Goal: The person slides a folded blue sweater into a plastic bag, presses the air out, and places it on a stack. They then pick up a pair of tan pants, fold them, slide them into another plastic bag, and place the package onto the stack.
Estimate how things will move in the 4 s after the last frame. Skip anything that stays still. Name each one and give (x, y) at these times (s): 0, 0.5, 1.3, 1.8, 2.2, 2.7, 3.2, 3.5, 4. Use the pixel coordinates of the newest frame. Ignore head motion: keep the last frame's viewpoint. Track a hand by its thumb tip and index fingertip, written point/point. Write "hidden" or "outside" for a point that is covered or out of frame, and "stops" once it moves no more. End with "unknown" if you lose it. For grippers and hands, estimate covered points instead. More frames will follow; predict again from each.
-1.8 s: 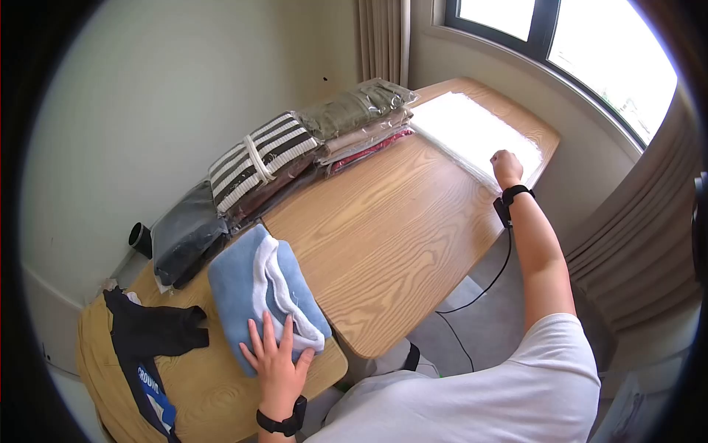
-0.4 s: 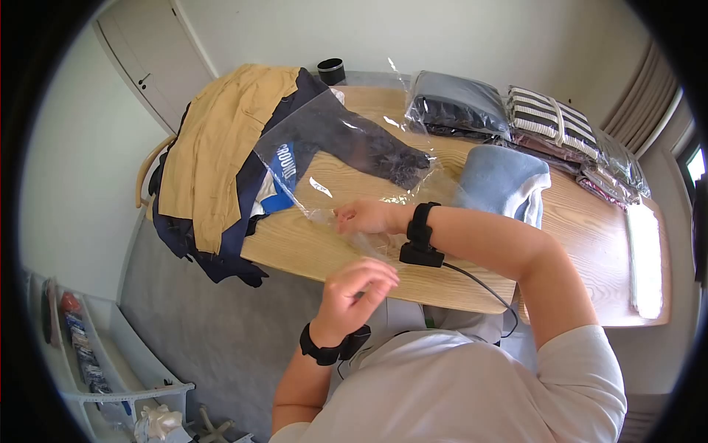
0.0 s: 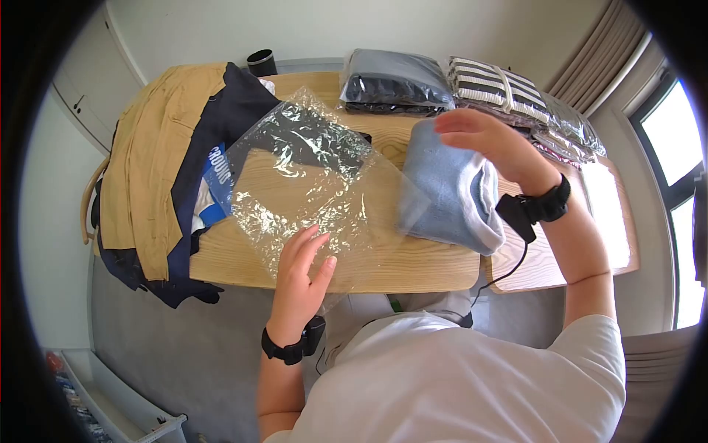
folded blue sweater with white collar: (451, 188) (447, 184) (492, 218) (470, 242) (404, 267) (384, 251) (366, 238) (366, 217) (366, 209)
clear plastic bag: (315, 194) (320, 200) (309, 183) (284, 199) (273, 195) (261, 191) (250, 195) (251, 191) (252, 198)
left hand: (329, 259)/(324, 237) (352, 281)/(346, 246) (361, 246)/(353, 213) (332, 290)/(329, 257) (300, 261)/(305, 227) (299, 265)/(305, 225) (303, 273)/(295, 233) (296, 273)/(300, 230) (300, 260)/(302, 221)
right hand: (444, 137)/(436, 127) (472, 186)/(463, 189) (512, 248)/(497, 235) (498, 268)/(478, 251) (444, 279)/(424, 271) (425, 250)/(406, 250) (406, 241)/(388, 243) (399, 223)/(386, 224) (399, 217)/(375, 211)

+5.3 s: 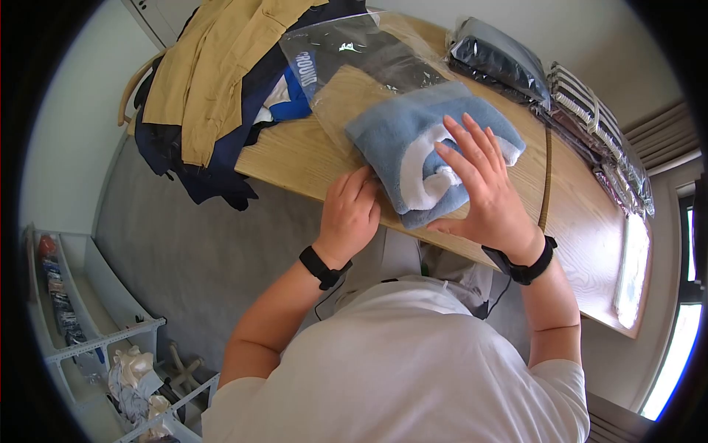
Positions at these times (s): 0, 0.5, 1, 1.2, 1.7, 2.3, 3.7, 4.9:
folded blue sweater with white collar: (429, 150) (427, 147) (418, 126) (415, 119) (418, 158) (411, 152) (367, 170) (351, 150)
clear plastic bag: (367, 86) (364, 83) (360, 77) (354, 73) (353, 89) (340, 87) (333, 90) (315, 91)
left hand: (371, 196)/(377, 181) (355, 189)/(358, 165) (355, 176)/(357, 152) (354, 168)/(357, 159) (377, 223)/(369, 209) (362, 232)/(357, 207) (304, 202)/(322, 194) (390, 216)/(376, 209)
right hand: (437, 215)/(439, 140) (430, 198)/(396, 165) (441, 141)/(426, 98) (443, 136)/(430, 92) (424, 208)/(397, 186) (444, 212)/(418, 165) (377, 211)/(347, 180) (365, 182)/(338, 160)

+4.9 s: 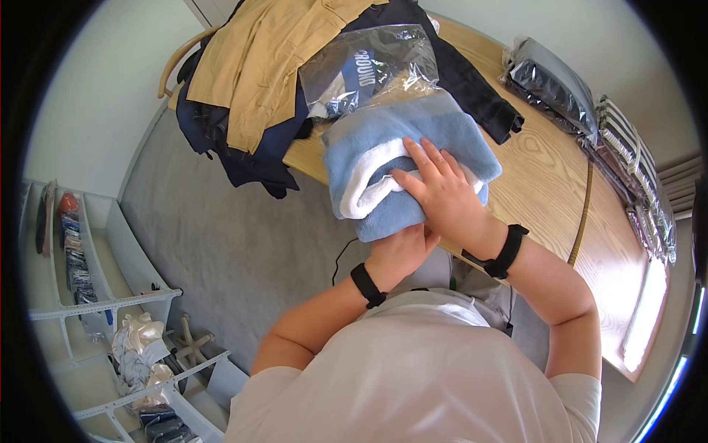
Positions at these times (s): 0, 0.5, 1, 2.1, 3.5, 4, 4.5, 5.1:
folded blue sweater with white collar: (407, 161) (423, 166) (422, 165) (405, 160) (420, 139) (421, 140) (427, 138) (529, 16)
clear plastic bag: (376, 94) (386, 90) (408, 81) (390, 89) (397, 73) (410, 83) (414, 78) (514, 69)
left hand: (435, 231)/(422, 222) (447, 258)/(467, 207) (424, 231)/(439, 181) (326, 175)/(320, 166) (353, 175)/(347, 182) (347, 174)/(341, 180) (361, 166)/(354, 166) outside
right hand: (417, 196)/(396, 171) (478, 153)/(477, 141) (465, 165)/(466, 162) (375, 228)/(330, 192) (399, 189)/(379, 144) (513, 136)/(517, 123) (475, 133)/(471, 127) (607, 76)/(608, 110)

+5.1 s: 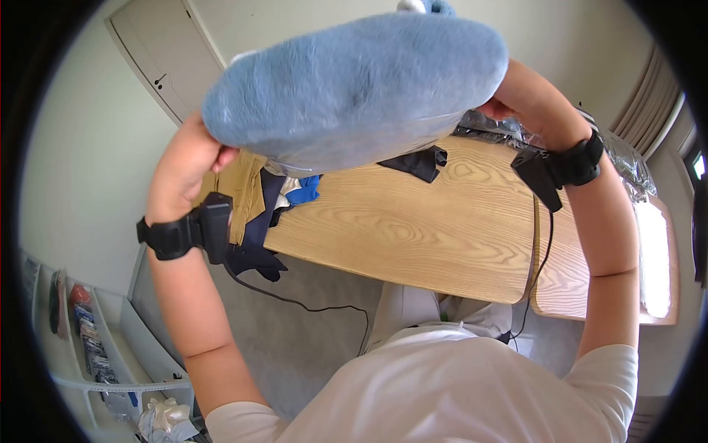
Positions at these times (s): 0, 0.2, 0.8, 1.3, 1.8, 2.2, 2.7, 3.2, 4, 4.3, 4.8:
folded blue sweater with white collar: (354, 94) (389, 119) (428, 181) (435, 180) (432, 194) stops
clear plastic bag: (354, 138) (389, 134) (427, 144) (437, 213) (436, 233) (438, 228) (438, 227) (450, 232) stops
left hand: (236, 116)/(240, 131) (274, 89)/(253, 105) (317, 42)/(296, 54) (364, 288)/(358, 293) (384, 218)/(377, 236) (393, 235)/(385, 240) (402, 238)/(395, 234) (435, 310)/(451, 283) (413, 325)/(422, 312) (414, 310)/(423, 284) (446, 346)/(460, 333)
right hand: (447, 87)/(464, 112) (484, 69)/(506, 91) (525, 41)/(538, 68) (525, 286)/(519, 285) (486, 204)/(485, 227) (477, 221)/(482, 235) (480, 236)/(478, 238) (525, 265)/(524, 256) (456, 324)/(447, 306) (448, 333)/(440, 310) (446, 236)/(477, 202)

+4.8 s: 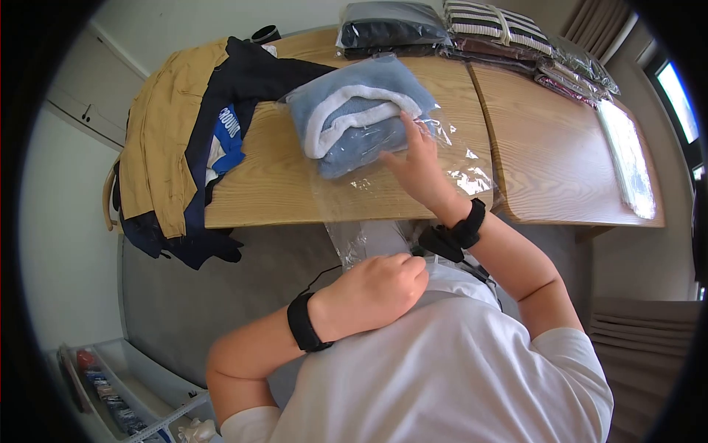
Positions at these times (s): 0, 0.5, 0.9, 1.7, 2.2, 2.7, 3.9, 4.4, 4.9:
folded blue sweater with white collar: (358, 114) (355, 110) (354, 112) (359, 113) (400, 125) (402, 128) (392, 146) (388, 138) (386, 139)
clear plastic bag: (378, 153) (377, 144) (374, 142) (375, 144) (407, 164) (410, 158) (396, 145) (390, 135) (386, 139)
left hand: (412, 281)/(425, 262) (412, 252)/(415, 208) (410, 256)/(411, 221) (327, 169)/(337, 185) (322, 198)/(313, 175) (347, 203)/(353, 191) (317, 171)/(334, 197) (376, 167)/(370, 134) (396, 173)/(382, 120)
right hand: (383, 157)/(410, 111) (366, 150)/(392, 107) (387, 186)/(388, 135) (439, 135)/(442, 145) (511, 176)/(512, 149) (489, 178)/(472, 167) (493, 128)/(498, 122) (407, 157)/(397, 130) (408, 160)/(392, 126)

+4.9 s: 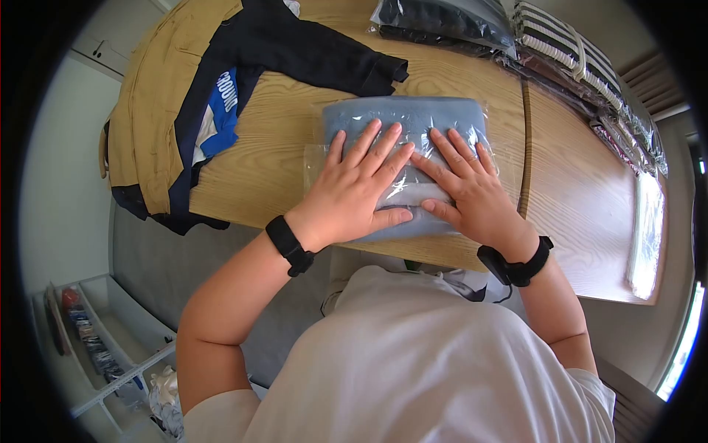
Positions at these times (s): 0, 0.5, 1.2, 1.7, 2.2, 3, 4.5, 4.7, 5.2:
folded blue sweater with white collar: (405, 166) (403, 164) (412, 164) (409, 164) (407, 153) (412, 166) (427, 169) (424, 143) (437, 183)
clear plastic bag: (405, 168) (403, 166) (418, 166) (415, 165) (409, 156) (415, 167) (435, 172) (428, 142) (439, 185)
left hand: (405, 216)/(406, 145) (405, 214)/(406, 148) (383, 204)/(411, 155) (378, 204)/(401, 160) unknown
right hand: (424, 204)/(417, 156) (424, 202)/(416, 156) (425, 209)/(424, 158) (438, 206)/(429, 171) (433, 211)/(425, 172) (483, 249)/(478, 215) (507, 215)/(533, 145) (501, 190)/(520, 126) (508, 187)/(515, 162)

